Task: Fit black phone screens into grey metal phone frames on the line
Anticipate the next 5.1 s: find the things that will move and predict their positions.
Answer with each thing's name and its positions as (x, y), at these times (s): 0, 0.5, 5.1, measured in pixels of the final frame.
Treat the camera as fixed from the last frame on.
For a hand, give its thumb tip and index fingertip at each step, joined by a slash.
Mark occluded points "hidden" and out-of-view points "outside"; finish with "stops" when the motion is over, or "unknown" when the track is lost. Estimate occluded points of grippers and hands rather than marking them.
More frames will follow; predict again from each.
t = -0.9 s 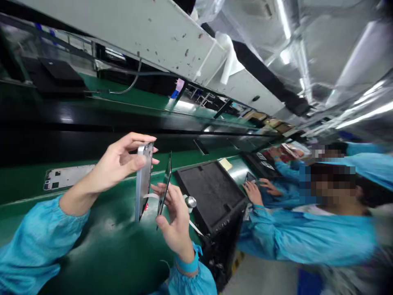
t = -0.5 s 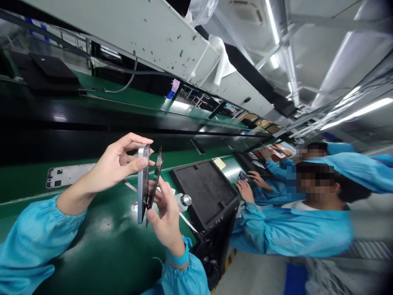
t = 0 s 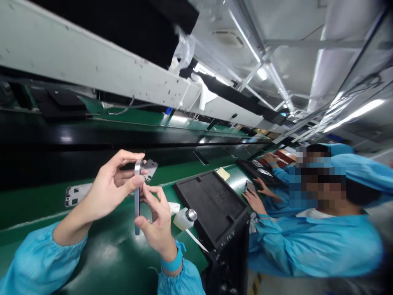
grey metal phone frame: (138, 198) (128, 211) (139, 165)
black phone screen: (141, 197) (128, 211) (139, 163)
left hand: (148, 176)/(144, 160) (157, 170)/(168, 182) (153, 150)/(142, 146)
right hand: (134, 221)/(142, 182) (180, 181)/(148, 185) unknown

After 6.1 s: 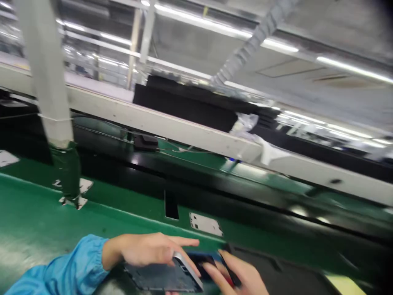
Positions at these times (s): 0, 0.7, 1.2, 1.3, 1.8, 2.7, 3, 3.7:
grey metal phone frame: (163, 277) (180, 227) (177, 213) (179, 211) (179, 237) (184, 244) (185, 230) (191, 226)
black phone screen: (206, 266) (192, 205) (187, 183) (190, 180) (204, 206) outside (238, 277) (206, 251)
left hand: (176, 244)/(206, 275) (176, 237)/(184, 212) (176, 200)/(184, 189) (176, 187)/(186, 186) (189, 198)/(201, 218) (179, 199)/(210, 214) (182, 193)/(188, 189) (194, 215)/(194, 198)
right hand: (200, 246)/(208, 251) (198, 203)/(204, 200) (221, 262)/(219, 272) (202, 263)/(203, 273) (202, 251)/(195, 247) outside/(237, 294) outside/(226, 269) (197, 287)/(208, 242)

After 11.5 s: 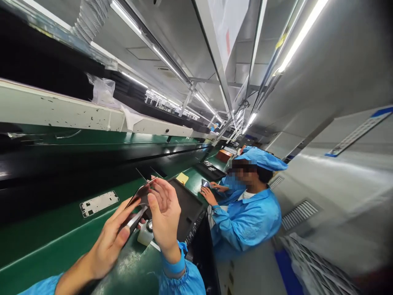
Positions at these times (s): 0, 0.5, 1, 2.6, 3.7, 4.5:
grey metal phone frame: (132, 223) (120, 199) (91, 203) (91, 218) (110, 226) (114, 238)
black phone screen: (141, 197) (127, 180) (99, 159) (148, 234) (117, 224) (114, 238)
left hand: (132, 223)/(142, 203) (115, 204)/(125, 186) (77, 171)/(105, 169) (62, 183)/(96, 171) (114, 201)/(114, 190) (110, 191)/(133, 200)
right hand: (150, 193)/(155, 182) (150, 204)/(148, 211) (102, 252)/(107, 256) (138, 279)/(140, 228) (106, 255)/(122, 206) (140, 201)/(120, 220)

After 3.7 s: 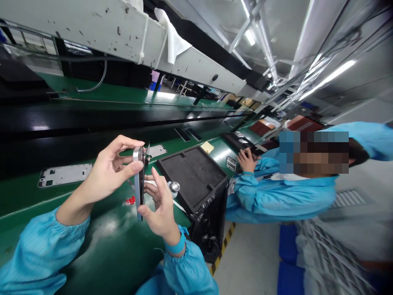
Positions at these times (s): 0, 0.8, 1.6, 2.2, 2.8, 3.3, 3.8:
grey metal phone frame: (138, 184) (144, 194) (126, 170) (127, 168) (129, 165) (158, 136) (174, 134)
black phone screen: (144, 182) (144, 194) (126, 170) (127, 168) (129, 165) (158, 136) (174, 134)
left hand: (146, 161)/(144, 148) (140, 149)/(163, 162) (86, 119)/(120, 126) (93, 127)/(112, 128) (84, 126)/(114, 124) (143, 111)/(150, 118) (160, 127)/(155, 124)
right hand: (138, 210)/(150, 167) (172, 163)/(147, 179) (149, 194)/(139, 216) (134, 199)/(133, 212) (149, 181)/(145, 202) (207, 162)/(209, 159) (207, 168)/(217, 163)

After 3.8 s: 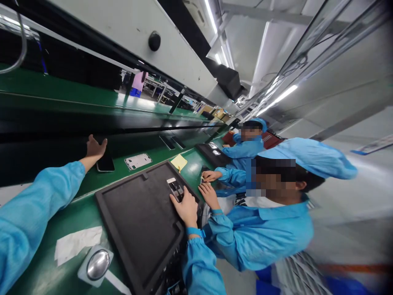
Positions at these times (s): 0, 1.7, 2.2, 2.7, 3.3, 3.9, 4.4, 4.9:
black phone screen: (176, 190) hidden (156, 218) hidden hidden hidden hidden hidden

